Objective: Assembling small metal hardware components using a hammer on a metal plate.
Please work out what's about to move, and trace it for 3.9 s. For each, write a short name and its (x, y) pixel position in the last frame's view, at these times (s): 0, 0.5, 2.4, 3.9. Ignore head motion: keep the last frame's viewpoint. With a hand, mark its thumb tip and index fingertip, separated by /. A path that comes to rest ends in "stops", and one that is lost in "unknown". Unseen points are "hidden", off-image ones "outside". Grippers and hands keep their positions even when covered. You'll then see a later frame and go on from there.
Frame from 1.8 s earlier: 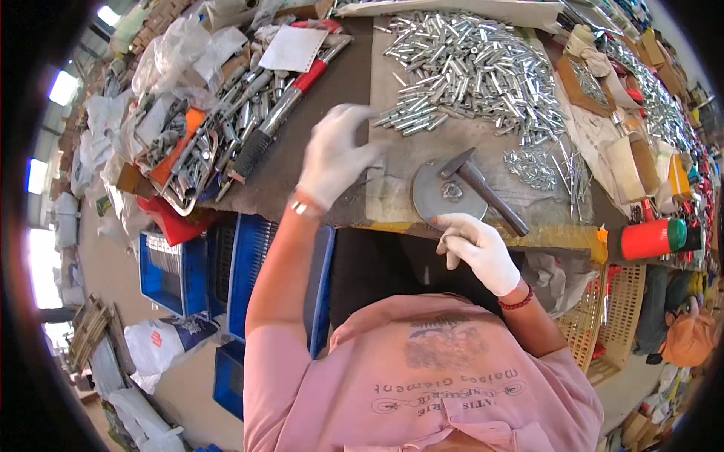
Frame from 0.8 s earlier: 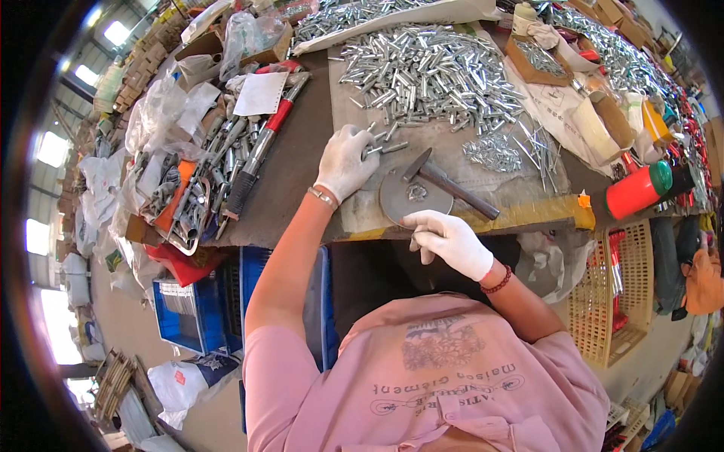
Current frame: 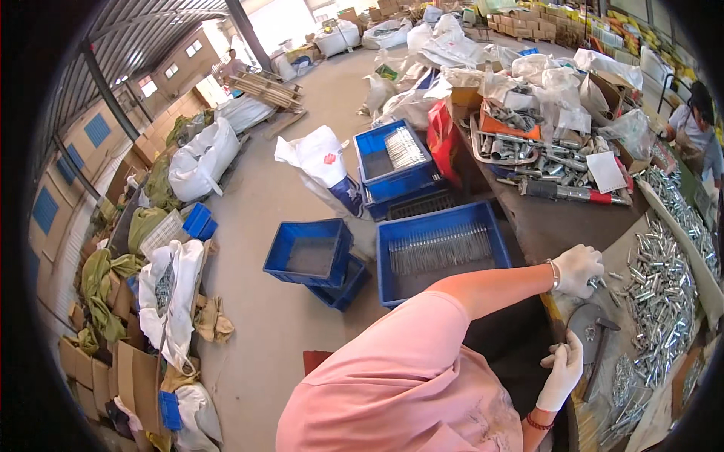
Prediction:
handful of silver metal sleeves: (595, 282) (596, 281) (579, 283) (584, 273)
left hand: (587, 290)/(590, 280) (588, 288)/(593, 279) (586, 284)/(591, 284) (575, 244)/(571, 239)
right hand: (563, 346)/(567, 331) (572, 347)/(574, 333) (567, 342)/(573, 335) (620, 418)/(622, 414)

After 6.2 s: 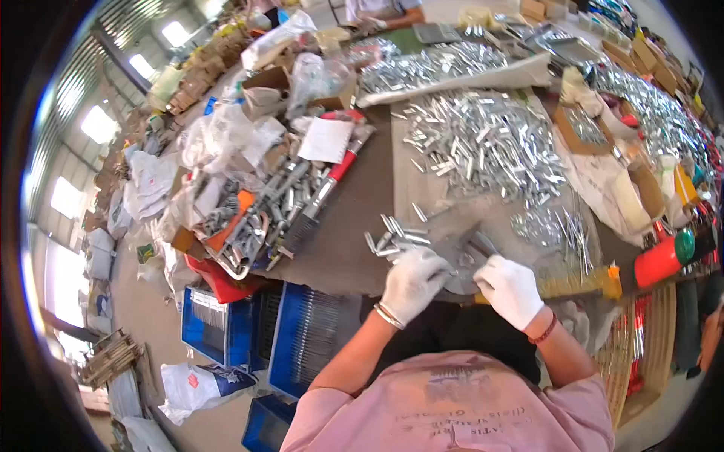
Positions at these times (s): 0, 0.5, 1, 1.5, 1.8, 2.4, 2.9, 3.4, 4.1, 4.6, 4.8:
hammer with dark handle: (484, 245) (484, 245) (484, 245) (484, 245) (484, 245) (484, 245) (484, 245) (489, 242) (479, 261) (491, 253) (491, 253)
thin metal rod: hidden (465, 276) (462, 275) (467, 278) (474, 277) hidden hidden (478, 273) (474, 275) (462, 299) (460, 304)
left hand: (445, 274)/(444, 268) (443, 276)/(442, 270) (441, 278)/(442, 271) (441, 282)/(441, 277) (442, 282)/(441, 277) (446, 279)/(446, 275) (448, 280)/(446, 275) (447, 280)/(446, 275) (443, 283)/(443, 275) (438, 288)/(438, 268) (439, 297)/(433, 272)
right hand: (481, 280)/(479, 280) (481, 277)/(479, 278) (475, 274)/(475, 274) (491, 269)/(491, 266) (532, 236)/(531, 236) (467, 262)/(455, 252) (462, 268)/(448, 250) (502, 260)/(497, 236) (494, 281)/(484, 260) (468, 314)/(468, 305) (462, 320)/(459, 317)

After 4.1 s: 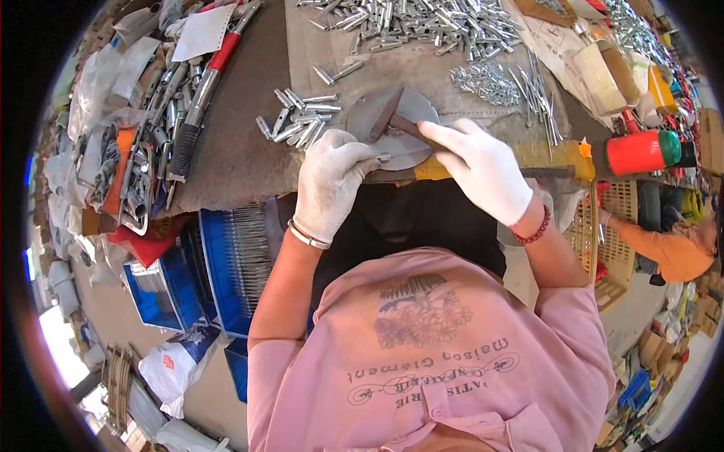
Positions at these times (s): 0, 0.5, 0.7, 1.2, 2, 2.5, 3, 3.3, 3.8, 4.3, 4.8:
hammer with dark handle: (419, 132) (431, 119) stops
silver metal sleeve: (379, 158) (382, 155) (384, 158) (298, 191) hidden hidden hidden hidden hidden hidden hidden
thin metal rod: (414, 153) (403, 186) (401, 192) (330, 227) hidden hidden hidden hidden hidden hidden hidden
silver metal sleeve: hidden hidden hidden hidden hidden (274, 121) (272, 116) (306, 127) (375, 152) stops
left hand: (375, 167)/(371, 156) (369, 175)/(363, 148) (373, 186)/(359, 155) (311, 211)/(288, 192) (250, 297)/(245, 300) (252, 150)/(245, 137) (262, 117)/(248, 100) (363, 157)/(371, 141) (379, 160)/(378, 153) stops
right hand: (443, 158)/(425, 131) (414, 204)/(412, 193) (407, 213)/(403, 208) (419, 182)/(403, 152) (429, 160)/(416, 138) (424, 176)/(407, 161) (526, 124)/(528, 120) (518, 118)/(521, 108) (546, 129)/(540, 125) (483, 120)/(475, 110) (411, 157)/(412, 158)

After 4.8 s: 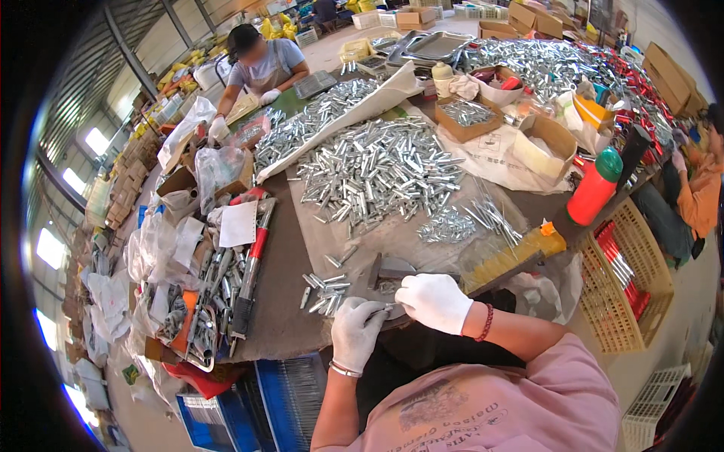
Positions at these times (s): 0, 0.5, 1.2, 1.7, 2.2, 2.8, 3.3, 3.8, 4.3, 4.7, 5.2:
right hand: (407, 303)/(408, 304) (409, 303)/(411, 304) (415, 296)/(415, 297) (414, 301)/(412, 300) (414, 300)/(412, 299) (456, 241)/(459, 241) (398, 303)/(397, 300) (392, 313)/(392, 310) (392, 310)/(394, 308) (392, 313)/(394, 311) (402, 294)/(402, 291)

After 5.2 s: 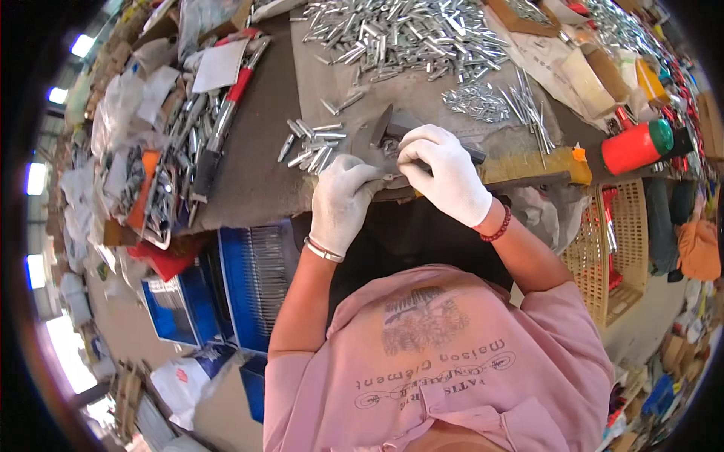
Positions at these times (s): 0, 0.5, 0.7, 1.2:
hammer with dark handle: (407, 132) (407, 132) (407, 132) (419, 142)
right hand: (405, 169)/(408, 166) (395, 177)/(397, 173) (397, 185)/(399, 181) (433, 158)/(421, 133)

